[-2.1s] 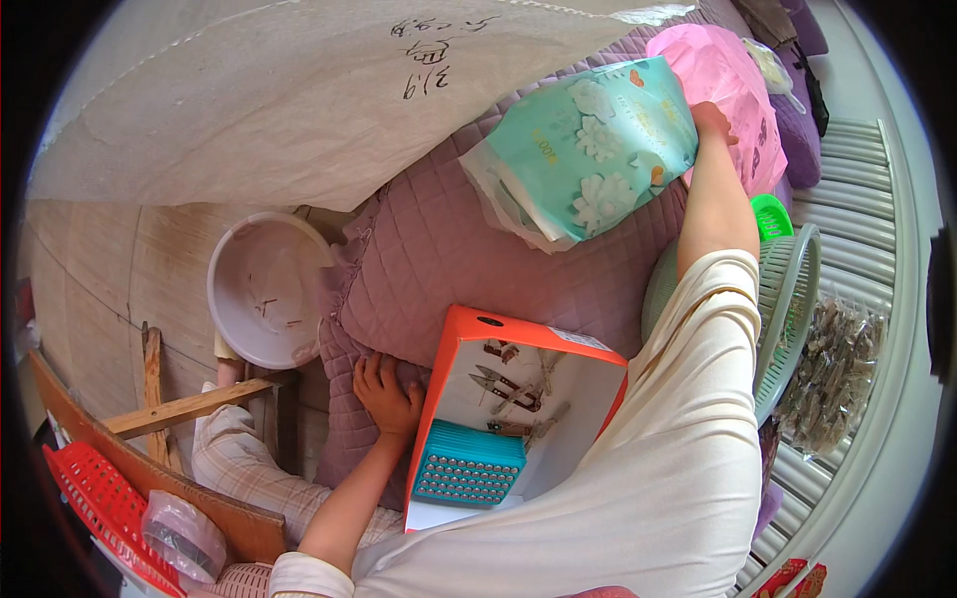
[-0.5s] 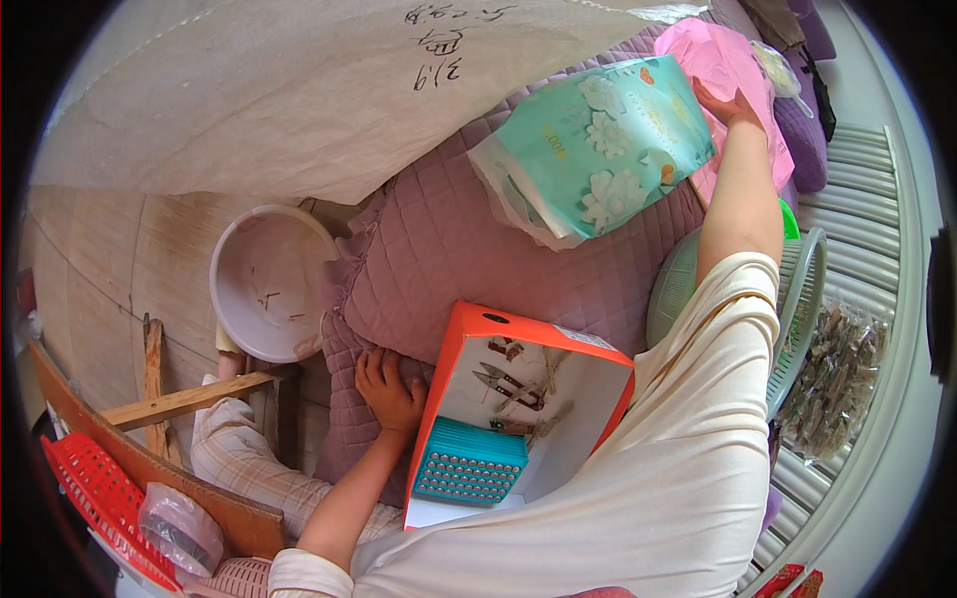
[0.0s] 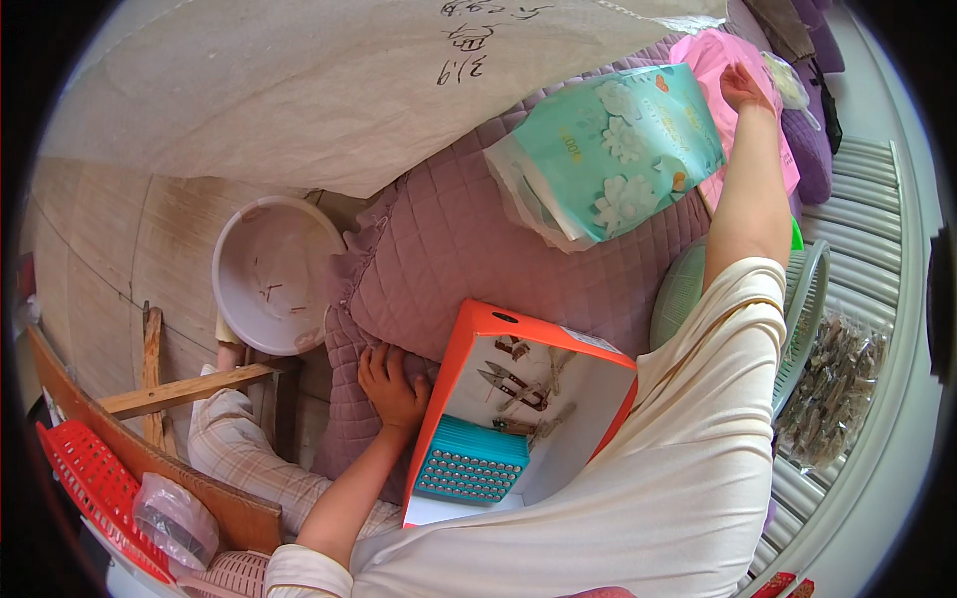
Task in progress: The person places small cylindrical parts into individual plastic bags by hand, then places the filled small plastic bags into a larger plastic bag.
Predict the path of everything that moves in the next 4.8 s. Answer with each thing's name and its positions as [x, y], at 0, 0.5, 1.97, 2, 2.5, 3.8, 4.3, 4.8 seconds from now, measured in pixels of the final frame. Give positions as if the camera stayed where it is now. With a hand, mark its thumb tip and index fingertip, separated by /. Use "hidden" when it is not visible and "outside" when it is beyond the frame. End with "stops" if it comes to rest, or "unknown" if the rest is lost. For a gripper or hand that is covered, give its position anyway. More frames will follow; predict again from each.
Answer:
stack of clear zip bags: hidden hidden outside outside outside outside outside [239, 587]
pink plastic bag: [725, 93] [752, 132] [746, 118] stops
left hand: [420, 375]/[398, 346] [419, 371]/[399, 343] outside outside outside outside outside outside
right hand: [740, 63]/[737, 57] [783, 43]/[781, 33] outside outside unknown

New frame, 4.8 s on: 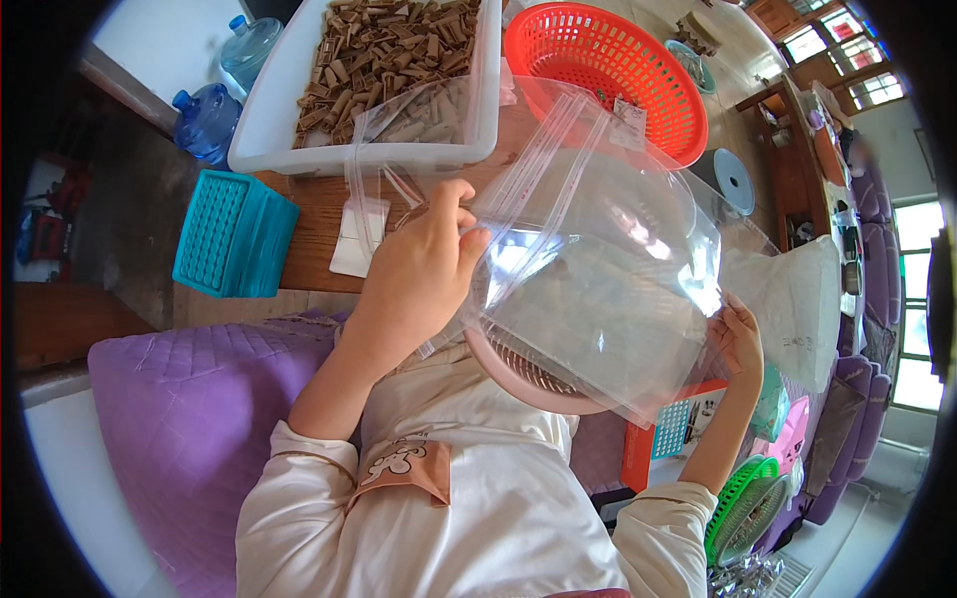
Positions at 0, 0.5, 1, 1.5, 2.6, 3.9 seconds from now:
stack of clear zip bags: [568, 247] [579, 254] [578, 264] [573, 269] [566, 278] [473, 192]
left hand: [479, 237]/[465, 194] [484, 242]/[475, 201] [475, 282]/[456, 226] [491, 288]/[457, 222] [491, 285]/[460, 230] [379, 235]/[339, 197]
right hand: [728, 307]/[720, 291] [736, 334]/[733, 320] [731, 334]/[731, 320] [719, 324]/[717, 312] [698, 325]/[694, 307] [607, 128]/[608, 105]

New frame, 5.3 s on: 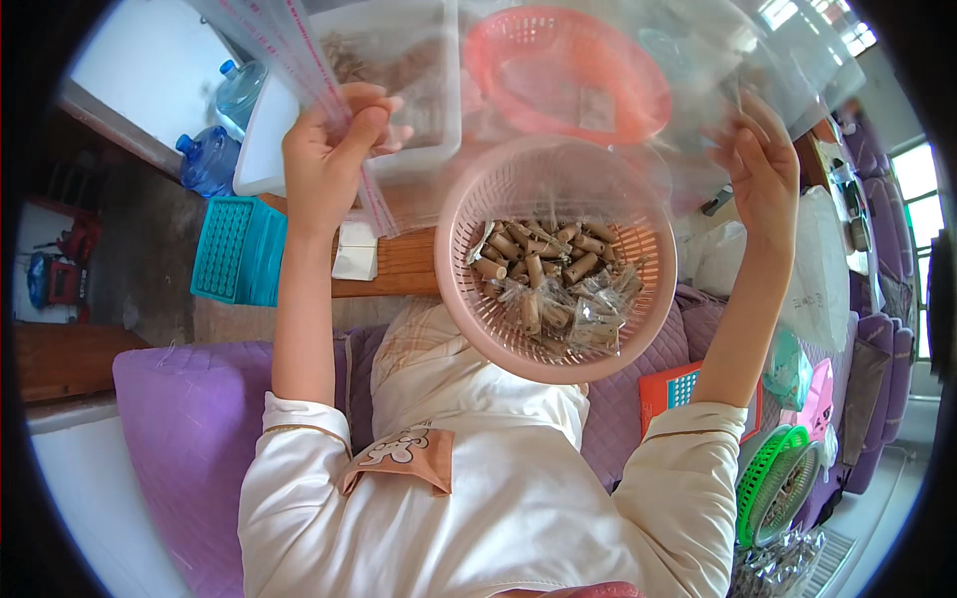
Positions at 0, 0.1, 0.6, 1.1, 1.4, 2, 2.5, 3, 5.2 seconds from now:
stack of clear zip bags: [546, 97] [555, 94] [620, 98] [606, 120] [580, 116] [584, 98] [580, 93] [570, 81] [514, 36]
left hand: [380, 104]/[383, 91] [411, 97]/[414, 87] [478, 125]/[471, 103] [485, 140]/[470, 107] [443, 142]/[431, 110] [462, 122]/[454, 106] [466, 117]/[463, 112] [471, 111]/[457, 97] unknown
right hand: [733, 125]/[723, 95] [731, 119]/[725, 93] [758, 182]/[760, 154] [726, 188]/[745, 155] [708, 141]/[722, 115] [719, 126]/[721, 108] [698, 129]/[694, 111] [684, 115]/[676, 103] [708, 100]/[693, 30]

